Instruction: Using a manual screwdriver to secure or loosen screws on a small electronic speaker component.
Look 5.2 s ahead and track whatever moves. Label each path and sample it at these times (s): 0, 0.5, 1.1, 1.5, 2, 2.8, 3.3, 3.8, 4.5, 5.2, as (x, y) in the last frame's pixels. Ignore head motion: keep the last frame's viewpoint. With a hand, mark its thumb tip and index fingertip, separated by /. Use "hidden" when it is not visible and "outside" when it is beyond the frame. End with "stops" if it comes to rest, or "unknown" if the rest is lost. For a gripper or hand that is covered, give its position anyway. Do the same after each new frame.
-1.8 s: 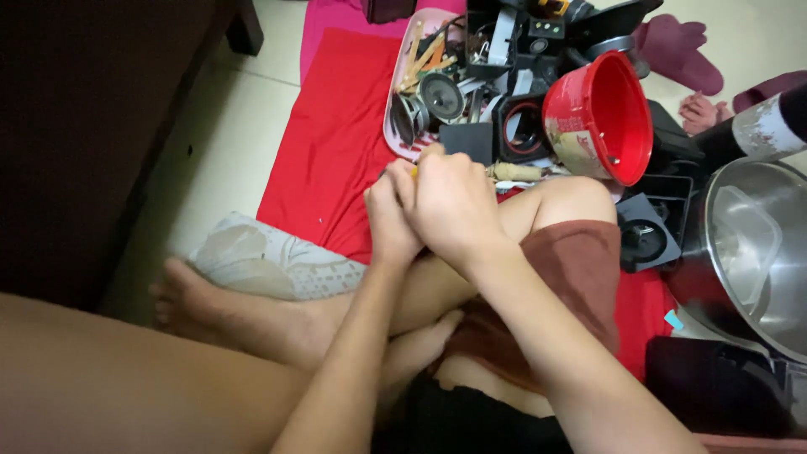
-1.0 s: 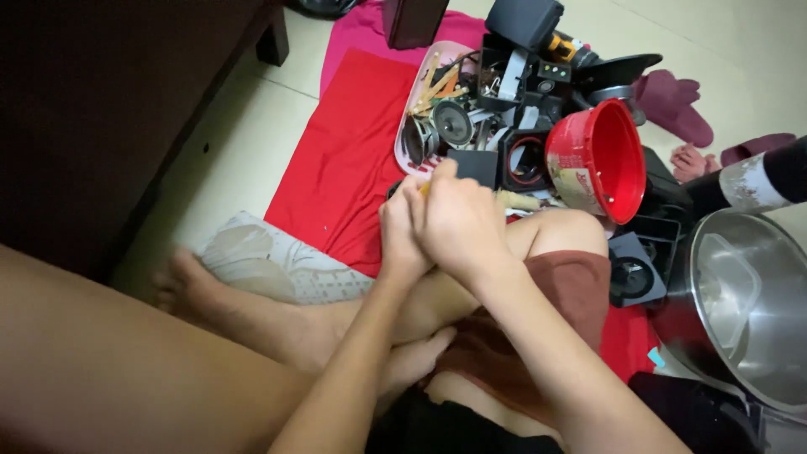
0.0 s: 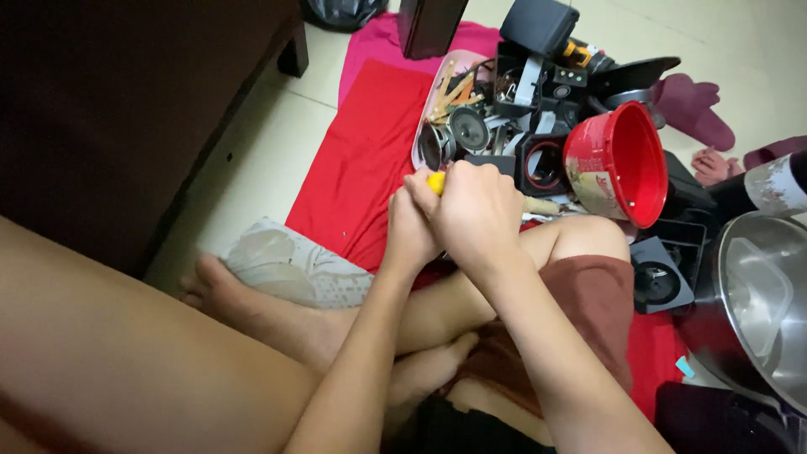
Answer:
yellow and red screwdriver: (436, 185) (427, 199) (414, 200) (423, 178) (437, 192) (445, 199) (421, 195) (448, 201) (496, 210) (528, 220)
left hand: (459, 203)/(452, 197) (445, 186)/(441, 204) (429, 180)/(442, 206) (441, 175)/(455, 192) (451, 190)/(447, 200) (476, 213)/(463, 216) (452, 222)/(437, 218) (412, 214)/(405, 169) (317, 232)/(311, 213) (410, 174)/(410, 171)
right hand: (422, 176)/(455, 204) (425, 198)/(444, 190) (412, 211)/(416, 196) (440, 173)/(450, 184) (437, 183)/(447, 186) (456, 181)/(476, 190) (440, 197)/(436, 176) (435, 195)/(461, 217) (492, 191)/(489, 204) (543, 187)/(531, 218)

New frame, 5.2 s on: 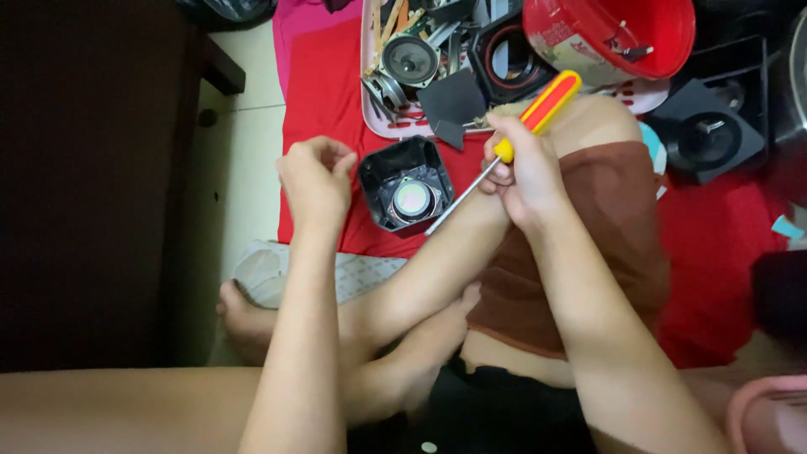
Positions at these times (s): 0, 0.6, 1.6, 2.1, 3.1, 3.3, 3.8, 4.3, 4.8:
yellow and red screwdriver: (507, 149) (484, 150) (469, 145) stops
small metal screw: hidden hidden (257, 210) (275, 212) (403, 162) (408, 164) (332, 184) hidden hidden
left hand: (350, 160)/(348, 158) (403, 154)/(402, 164) (388, 147)/(406, 175) (407, 163)/(420, 194) (379, 189)/(354, 187) (378, 185)/(352, 186) (376, 195)/(365, 215) (382, 201)/(365, 221) (290, 188)/(277, 180)
right hand: (491, 110)/(491, 155) (468, 161)/(490, 169) (392, 176)/(397, 156) (403, 187)/(405, 172) (436, 163)/(438, 152) (438, 169)/(438, 160) (421, 186)/(419, 176) (409, 187)/(411, 185) (414, 194)/(420, 193)

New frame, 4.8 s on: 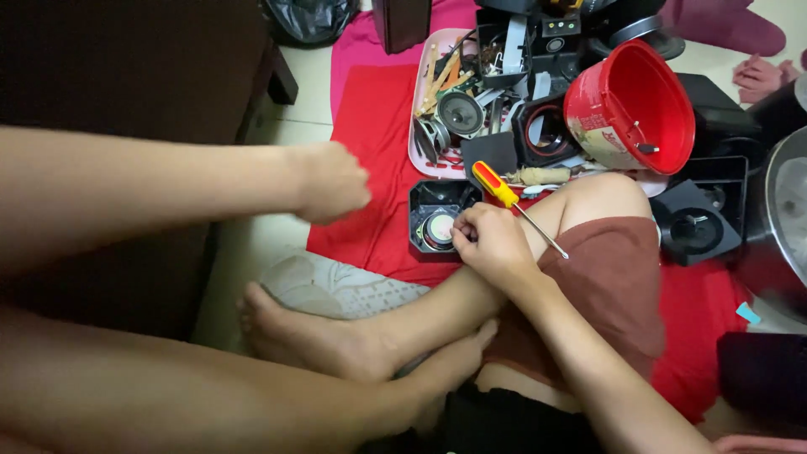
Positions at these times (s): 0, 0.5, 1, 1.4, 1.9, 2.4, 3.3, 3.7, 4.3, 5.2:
left hand: (342, 210)/(330, 201) (270, 214)/(240, 201) (358, 189)/(372, 184) (276, 206)/(271, 192) (345, 171)/(333, 162) (353, 228)/(404, 212) (393, 258)/(378, 211) (429, 255)/(402, 250) (426, 254)/(404, 263) (422, 254)/(401, 258)
right hand: (454, 235)/(459, 235) (454, 234)/(457, 234) (448, 232)/(451, 232) (451, 246)/(448, 244) (446, 237)/(445, 232) (449, 232)/(447, 226) (456, 225)/(452, 223) (429, 236)/(427, 238) (434, 233)/(432, 236) (432, 228)/(431, 232)

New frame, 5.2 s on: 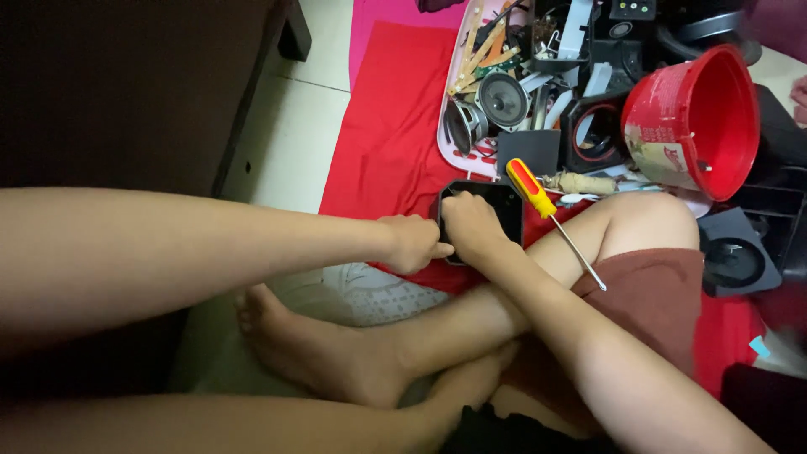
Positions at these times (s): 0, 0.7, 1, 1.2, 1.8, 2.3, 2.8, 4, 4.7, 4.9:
yellow and red screwdriver: (550, 214) (550, 214) (550, 214) (550, 214) (550, 214) (550, 214) (550, 214) (550, 214) (578, 205) (644, 204)
left hand: (450, 249)/(421, 247) (451, 248)/(421, 245) (450, 252)/(422, 245) (449, 247)/(421, 242) (453, 244)/(424, 240) (454, 249)/(422, 244) (458, 247)/(419, 253) (451, 257)/(426, 262) (523, 295)/(532, 305) (567, 284)/(563, 278)
right hand: (459, 218)/(456, 222) (463, 215)/(458, 219) (462, 216)/(457, 220) (461, 218)/(457, 220) (461, 220)/(459, 219) (460, 217)/(456, 218) (457, 219)/(459, 218) (551, 249)/(571, 232) (591, 237)/(590, 236) (643, 235)/(624, 241)

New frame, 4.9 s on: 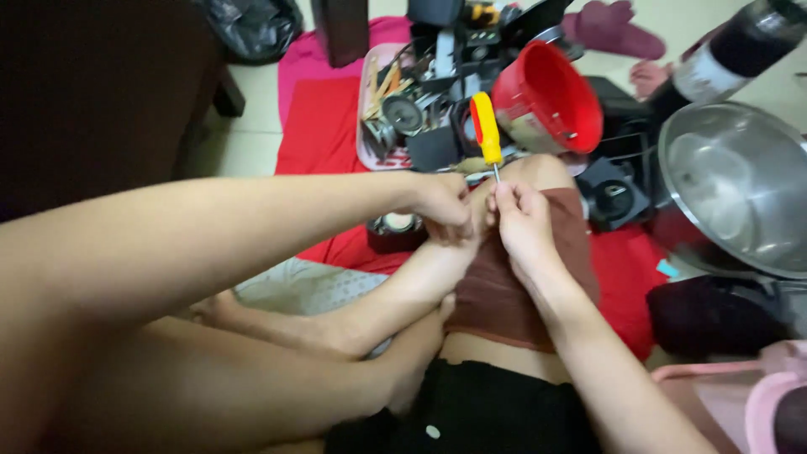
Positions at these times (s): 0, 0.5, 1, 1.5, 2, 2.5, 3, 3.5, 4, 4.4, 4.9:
yellow and red screwdriver: (494, 164) (523, 179) (499, 179) (496, 177) (501, 180) (415, 194) (415, 194) (409, 196) (394, 197) (382, 198) (380, 197)
left hand: (463, 238)/(462, 236) (466, 242)/(480, 240) (447, 248)/(446, 256) (441, 206)/(427, 208) (466, 223)/(433, 231) (455, 222)/(428, 232) (451, 237)/(416, 224) (450, 227)/(426, 231) (446, 221)/(434, 230) (457, 217)/(430, 202) (443, 232)/(430, 230)
right hand: (498, 184)/(489, 193) (486, 193)/(483, 195) (483, 181)/(490, 189) (515, 151)/(525, 152) (531, 151)/(539, 160) (421, 166)/(431, 169) (419, 170)/(428, 173) (404, 174)/(417, 174) (380, 179)/(398, 177) (365, 193)/(381, 186) (369, 184)/(385, 177)

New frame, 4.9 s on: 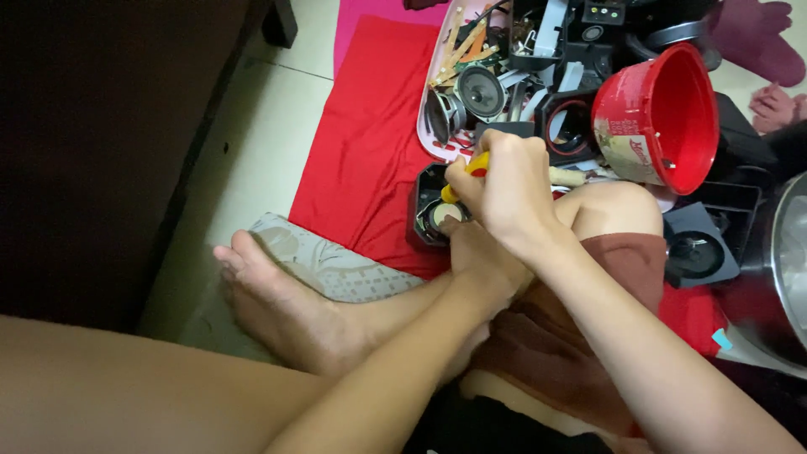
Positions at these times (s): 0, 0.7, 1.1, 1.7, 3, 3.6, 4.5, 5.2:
yellow and red screwdriver: (460, 183) hidden hidden (434, 168) hidden hidden (447, 161) hidden
left hand: (515, 239)/(496, 229) (492, 222)/(474, 200) (471, 187)/(419, 146) (454, 151)/(456, 163) (444, 150)/(432, 172) (459, 172)/(455, 181) (452, 162)/(449, 178) (427, 155)/(458, 173)
right hand: (456, 167)/(477, 163) (429, 156)/(440, 160) (412, 122)/(467, 148) (436, 181)/(453, 170) (421, 168)/(429, 159) (439, 174)/(454, 174) (419, 185)/(437, 162) (433, 173)/(460, 169)

